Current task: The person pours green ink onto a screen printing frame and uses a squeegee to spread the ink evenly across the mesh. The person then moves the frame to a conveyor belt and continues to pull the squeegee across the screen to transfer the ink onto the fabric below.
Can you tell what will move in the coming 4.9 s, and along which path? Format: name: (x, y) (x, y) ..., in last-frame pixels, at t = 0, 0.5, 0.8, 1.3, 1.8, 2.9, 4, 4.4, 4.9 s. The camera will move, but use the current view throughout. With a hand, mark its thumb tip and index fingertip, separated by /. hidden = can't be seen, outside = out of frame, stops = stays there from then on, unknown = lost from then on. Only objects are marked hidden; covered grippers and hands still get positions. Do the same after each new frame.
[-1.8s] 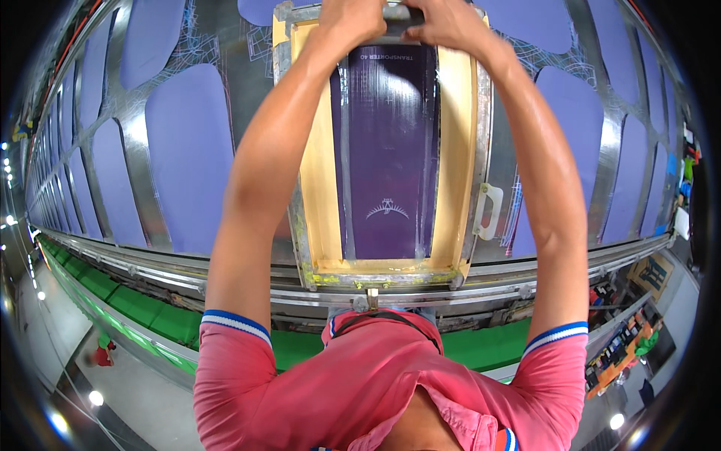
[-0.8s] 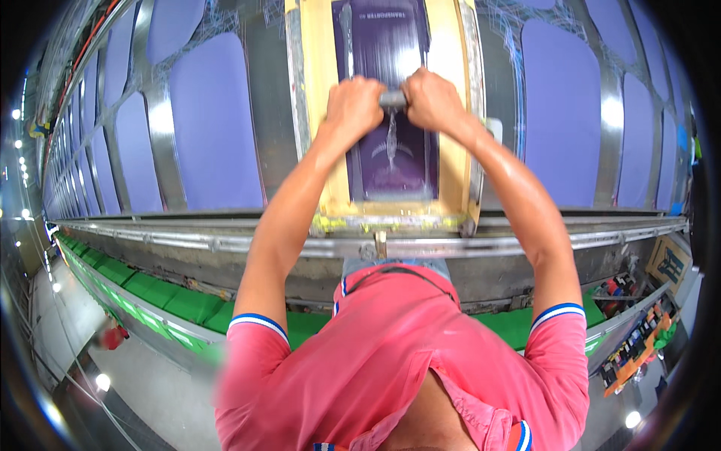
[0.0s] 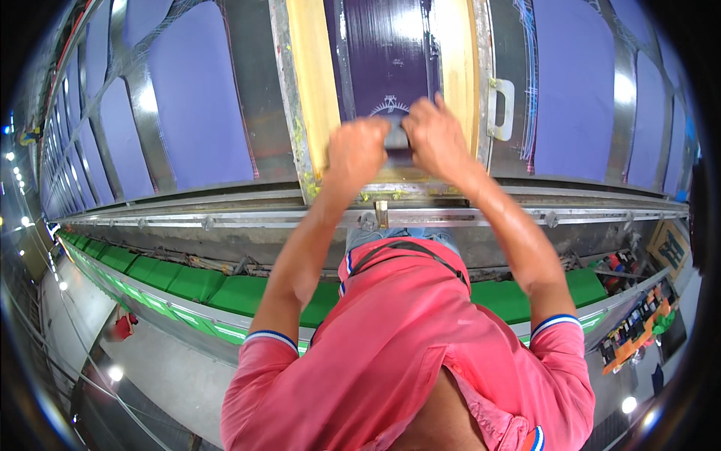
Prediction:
gray squeegee: (394, 136) outside (392, 52) (393, 161) (398, 166) (233, 188) (199, 10) (220, 163) (199, 31)
screen printing frame with purple mesh: (385, 47) (385, 47) (385, 47) (385, 47) (383, 50) (202, 87) (192, 96) stops
left hand: (372, 138)/(387, 125) (363, 1)/outside outside (373, 162)/(387, 146) (378, 174)/(389, 160) (222, 195)/(227, 181) (184, 13)/(187, 10) (210, 166)/(219, 154) (184, 43)/(195, 31)
right hand: (420, 136)/(412, 128) outside outside (414, 161)/(411, 151) (507, 62)/(506, 69) (310, 60)/(322, 67) outside (232, 158)/(229, 155) (213, 22)/(215, 21)

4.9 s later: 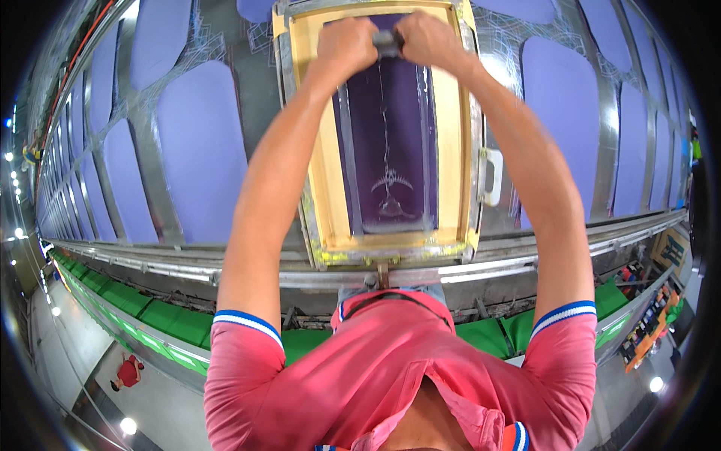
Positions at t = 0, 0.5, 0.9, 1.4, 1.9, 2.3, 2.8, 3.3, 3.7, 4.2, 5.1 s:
gray squeegee: (385, 42) (390, 109) (393, 217) (393, 207) (392, 198) (397, 229) (345, 248) (212, 158) (206, 64) (247, 225) (212, 43)
screen printing frame with purple mesh: (383, 122) (383, 122) (383, 122) (383, 122) (383, 122) (385, 118) (298, 123) (241, 131) (242, 139) (234, 135) (216, 145)
left hand: (362, 46)/(374, 38) (370, 113)/(381, 107) (372, 219)/(386, 207) outside (373, 199)/(386, 185) (377, 235)/(388, 222) (323, 253)/(332, 235) (198, 165)/(210, 152) (194, 76)/(200, 66) (231, 237)/(235, 223) (202, 49)/(209, 43)
right hand: (411, 40)/(410, 39) (416, 109)/(411, 106) (414, 214)/(411, 209) outside (414, 195)/(411, 190) (483, 133)/(495, 128) (452, 122)/(453, 144) (330, 139)/(339, 157) (324, 151)/(336, 164) (315, 137)/(327, 142) (215, 45)/(219, 40)

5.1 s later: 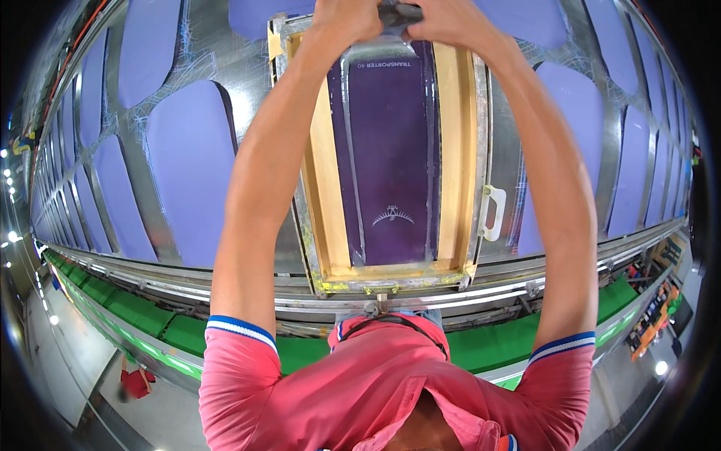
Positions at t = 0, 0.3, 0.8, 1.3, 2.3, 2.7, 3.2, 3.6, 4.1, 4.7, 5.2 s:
gray squeegee: (394, 16) (395, 72) (391, 255) (389, 31) (391, 79) (396, 69) (393, 261) (398, 271) (236, 257) (239, 259) (207, 98)
screen printing frame with purple mesh: (389, 149) (389, 149) (389, 149) (389, 149) (389, 149) (389, 149) (389, 149) (391, 156) (215, 173) (213, 171) (209, 170)
left hand: (363, 18)/(368, 13) (370, 70)/(371, 64) (374, 256)/(384, 247) (358, 16)/(353, 14) (368, 82)/(376, 72) (366, 72)/(372, 64) (375, 267)/(385, 254) (374, 276)/(385, 262) (219, 259)/(225, 247) (224, 265)/(230, 255) (195, 112)/(202, 100)
right hand: (421, 24)/(423, 19) (413, 71)/(414, 67) (410, 251)/(408, 249) (408, 22)/(407, 20) (409, 81)/(410, 80) (411, 69)/(409, 66) (427, 230)/(435, 208) (513, 163)/(510, 166) (320, 163)/(330, 165) (306, 160)/(315, 162) (204, 116)/(223, 93)

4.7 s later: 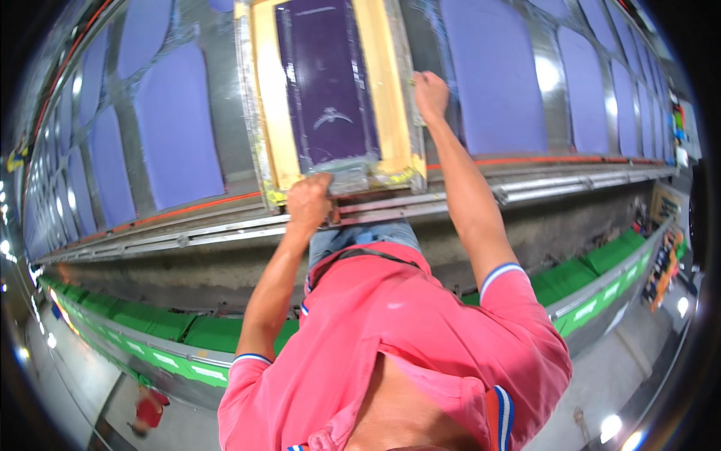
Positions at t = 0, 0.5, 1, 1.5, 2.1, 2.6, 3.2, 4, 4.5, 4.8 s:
gray squeegee: (339, 178) (318, 17) (321, 10) (343, 166) outside (345, 171) outside (346, 170) (329, 175) (231, 176)
screen printing frame with purple mesh: (323, 77) (324, 71) (324, 71) (324, 71) (324, 71) (324, 71) (324, 71) (324, 71) (300, 62) (214, 86)
left hand: (318, 189)/(328, 174) (303, 28)/(309, 20) (302, 18)/(311, 9) (323, 166)/(330, 159) outside (324, 167)/(333, 159) outside (328, 176)/(336, 164) (314, 185)/(317, 174) (220, 184)/(224, 175)
right hand: (417, 73)/(418, 80) (352, 8)/outside (339, 10)/(342, 7) (360, 160)/(359, 158) outside (362, 163)/(361, 160) outside (377, 124)/(383, 107) (428, 55)/(427, 63) (314, 76)/(316, 86)

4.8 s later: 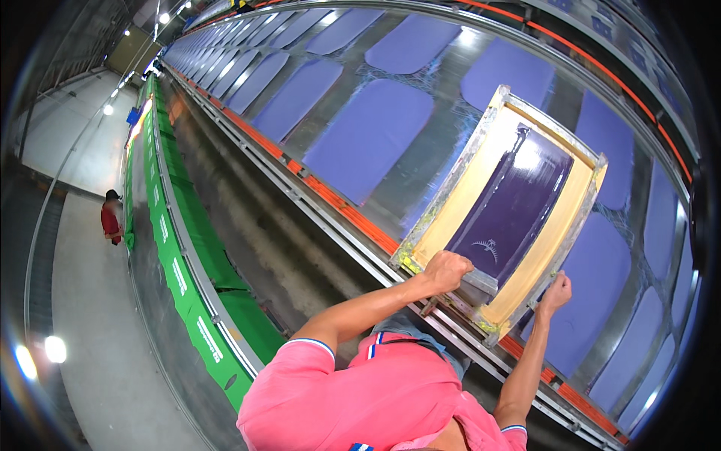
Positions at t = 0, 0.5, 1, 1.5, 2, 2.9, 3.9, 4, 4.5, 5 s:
gray squeegee: (471, 280) (448, 273) (501, 187) (531, 144) (445, 273) (509, 183) hidden hidden (448, 271) (451, 273)
screen printing frame with purple mesh: (513, 203) (489, 207) (494, 199) stops
left hand: (456, 274)/(465, 272) (433, 274)/(438, 269) (488, 182)/(496, 183) (516, 139)/(525, 137) (435, 261)/(446, 261) (495, 176)/(505, 176) (524, 128)/(525, 127) (521, 136)/(522, 135) (435, 260)/(449, 260) (432, 266)/(446, 263)
right hand: (563, 272)/(556, 277) (548, 259)/(544, 259) (552, 214)/(560, 214) (540, 153)/(540, 152) (460, 279)/(460, 274) (520, 192)/(518, 190) (547, 147)/(547, 148) (542, 155)/(543, 156) (459, 276)/(464, 265) (557, 255)/(553, 261)

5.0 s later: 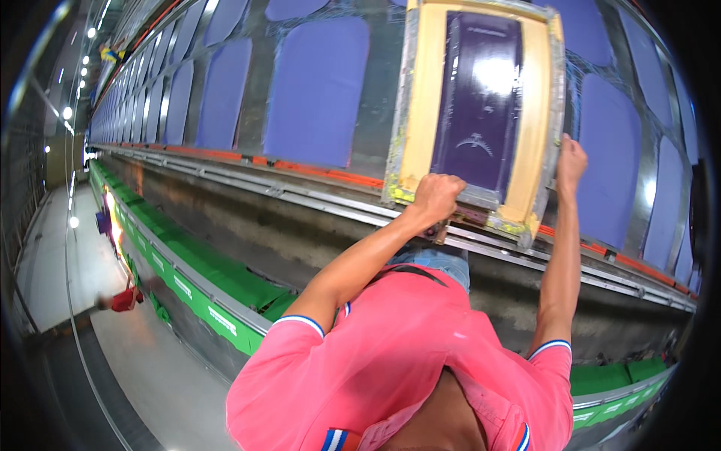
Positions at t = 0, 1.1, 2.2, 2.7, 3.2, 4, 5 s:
gray squeegee: (467, 196) (325, 171) (337, 67) (323, 128) (325, 120) (327, 109) (314, 163)
screen printing frame with purple mesh: (480, 104) (334, 88) (328, 86) stops
left hand: (446, 198)/(458, 188) (313, 174)/(323, 165) (322, 70)/(333, 65) (310, 127)/(319, 125) (332, 14)/(336, 13) (314, 109)/(323, 106) (302, 161)/(313, 155)
right hand: (565, 134)/(562, 139) (420, 97)/(425, 111) (349, 71)/(350, 70) (336, 132)/(336, 128) (360, 12)/(365, 13) (341, 112)/(341, 109) (325, 168)/(326, 159)

